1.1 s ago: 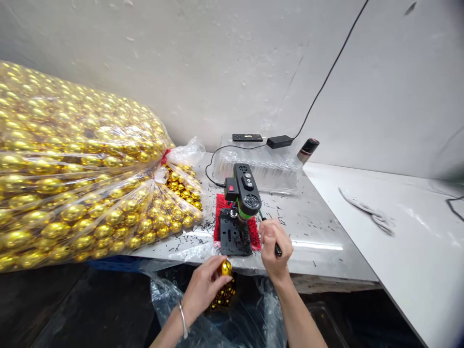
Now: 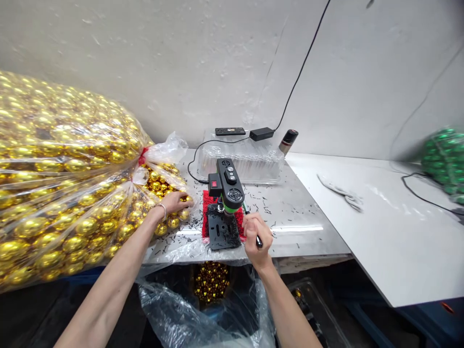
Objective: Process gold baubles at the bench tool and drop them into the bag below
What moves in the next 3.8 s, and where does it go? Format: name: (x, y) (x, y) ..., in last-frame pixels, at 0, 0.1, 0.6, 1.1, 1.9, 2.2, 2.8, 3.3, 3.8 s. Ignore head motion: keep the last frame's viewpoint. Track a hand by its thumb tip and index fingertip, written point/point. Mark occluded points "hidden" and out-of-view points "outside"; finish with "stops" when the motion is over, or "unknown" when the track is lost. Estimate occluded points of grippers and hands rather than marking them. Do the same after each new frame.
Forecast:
drill press lever with black grip: (258, 241) (258, 241) (258, 241) (259, 241) (255, 247) (251, 248) (263, 234) (259, 241) (264, 232)
gold bauble: hidden hidden (170, 204) (210, 225) (225, 225) (225, 225) (221, 244) hidden hidden
gold bauble: hidden hidden (161, 220) (204, 240) hidden hidden hidden (209, 279) (215, 224)
left hand: (193, 202)/(188, 203) (194, 199)/(188, 202) (170, 206)/(171, 197) (214, 224)/(212, 220) (227, 230)/(223, 220) (227, 230)/(224, 220) (226, 248)/(221, 240) (218, 280)/(216, 269) (220, 224)/(216, 218)
right hand: (250, 224)/(247, 238) (250, 224)/(246, 238) (250, 225)/(246, 239) (250, 224)/(247, 239) (248, 232)/(242, 242) (247, 239)/(239, 242) (253, 217)/(248, 232) (250, 224)/(246, 237) (254, 215)/(250, 230)

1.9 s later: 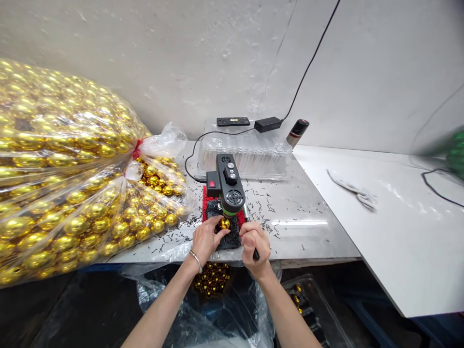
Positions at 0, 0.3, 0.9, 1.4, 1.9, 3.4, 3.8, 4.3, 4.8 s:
drill press lever with black grip: (255, 253) (251, 253) (265, 242) (260, 249) (267, 240) (259, 251) (251, 252) (268, 241) (260, 248)
gold bauble: (225, 223) (225, 223) (220, 243) hidden hidden hidden hidden hidden hidden
gold bauble: hidden hidden hidden (207, 280) (213, 223) (225, 223) (224, 224) (223, 222) hidden
left hand: (227, 228)/(223, 217) (227, 228)/(224, 218) (225, 249)/(220, 239) (216, 281)/(214, 269) (219, 224)/(215, 216) (225, 228)/(224, 218) (225, 228)/(224, 218) (223, 229)/(222, 218) (190, 220)/(191, 212)
right hand: (248, 237)/(241, 246) (247, 243)/(238, 245) (255, 222)/(248, 238) (251, 228)/(245, 243) (256, 220)/(250, 237) (250, 235)/(242, 245) (249, 242)/(239, 245) (256, 223)/(249, 239) (252, 227)/(246, 244)

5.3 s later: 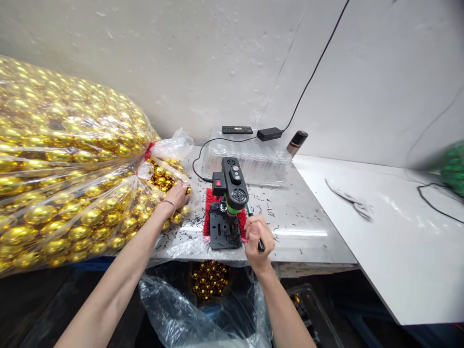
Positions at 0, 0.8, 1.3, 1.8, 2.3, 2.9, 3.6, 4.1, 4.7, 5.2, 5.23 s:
drill press lever with black grip: (260, 245) (260, 245) (261, 245) (261, 244) (257, 249) (252, 249) (262, 243) (261, 244) stops
gold bauble: hidden (210, 224) (210, 222) (222, 223) (227, 224) (227, 225) (219, 278) hidden hidden hidden hidden
gold bauble: hidden (199, 237) (200, 235) hidden hidden hidden (204, 296) (212, 228) (225, 223) stops
left hand: (191, 194)/(190, 189) (209, 222)/(212, 213) (209, 220)/(211, 213) (226, 226)/(223, 216) (231, 230)/(228, 219) (230, 230)/(228, 220) (219, 268)/(219, 281) (218, 230)/(217, 223) (229, 228)/(227, 218) stops
right hand: (254, 226)/(249, 241) (253, 226)/(248, 241) (253, 227)/(248, 241) (253, 226)/(248, 239) (250, 233)/(245, 243) (249, 240)/(240, 244) (255, 225)/(250, 240) (254, 226)/(248, 240) (251, 229)/(247, 241) stops

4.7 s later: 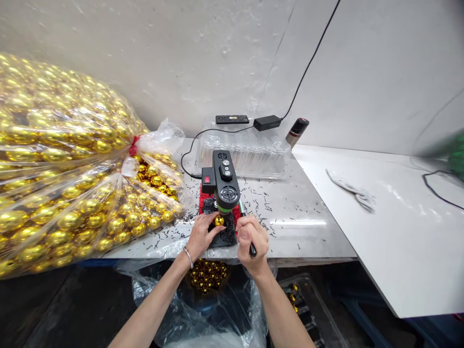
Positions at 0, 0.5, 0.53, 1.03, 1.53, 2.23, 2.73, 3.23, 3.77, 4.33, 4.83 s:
gold bauble: hidden hidden hidden hidden hidden hidden hidden hidden (172, 213) (209, 220) (220, 222)
left hand: (223, 225)/(221, 214) (225, 227)/(221, 218) (225, 226)/(221, 217) (225, 226)/(222, 217) (225, 225)/(222, 216) (175, 190)/(172, 187) (189, 190)/(185, 189) (182, 183)/(180, 178) (171, 207)/(176, 208) (214, 222)/(209, 216) (222, 226)/(218, 215)
right hand: (242, 229)/(238, 243) (243, 232)/(237, 243) (243, 232)/(237, 243) (242, 241)/(234, 245) (245, 230)/(240, 243) (245, 226)/(240, 243) stops

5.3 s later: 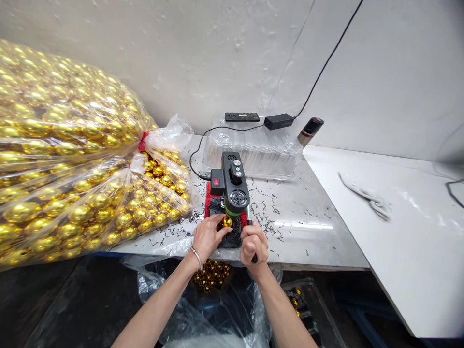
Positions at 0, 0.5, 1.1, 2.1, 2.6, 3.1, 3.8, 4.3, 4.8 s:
drill press lever with black grip: (254, 256) (259, 257) (264, 252) (261, 254) (256, 257) (247, 253) (263, 253) stops
gold bauble: hidden hidden (205, 299) (223, 221) (226, 222) (227, 222) hidden hidden hidden
left hand: (229, 226)/(226, 216) (229, 225)/(227, 215) (214, 287)/(216, 281) (226, 224)/(223, 213) (230, 226)/(227, 216) (230, 227)/(227, 216) (206, 245)/(209, 237) (202, 193)/(190, 191) (188, 171)/(185, 174)
right hand: (250, 244)/(241, 247) (254, 236)/(246, 246) (255, 231)/(249, 248) (251, 233)/(246, 247) (251, 240)/(243, 248) (244, 244)/(238, 247) (254, 231)/(248, 247) stops

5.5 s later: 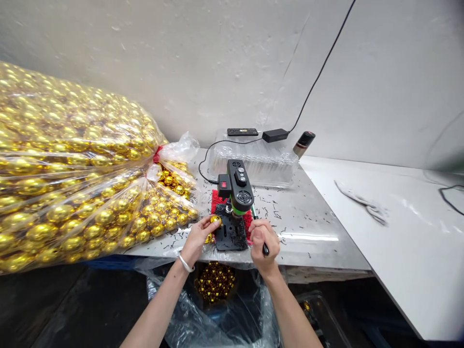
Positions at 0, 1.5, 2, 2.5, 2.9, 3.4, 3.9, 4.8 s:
drill press lever with black grip: (265, 248) (252, 251) (267, 246) (267, 247) (265, 249) (264, 249) (259, 252) (266, 247)
gold bauble: (215, 221) (232, 227) (232, 278) hidden hidden hidden hidden hidden
gold bauble: (208, 238) hidden hidden (217, 261) (220, 228) (232, 227) (232, 227) (227, 258)
left hand: (222, 221)/(219, 217) (235, 231)/(233, 224) (237, 274)/(234, 283) (221, 262)/(222, 249) (225, 229)/(222, 221) (234, 231)/(232, 221) (235, 232)/(233, 221) (226, 259)/(223, 242)
right hand: (258, 230)/(251, 244) (249, 241)/(243, 246) (259, 225)/(256, 241) (259, 229)/(252, 244) (257, 231)/(252, 244) (256, 233)/(251, 244) (255, 242)/(246, 245) (258, 230)/(252, 244)

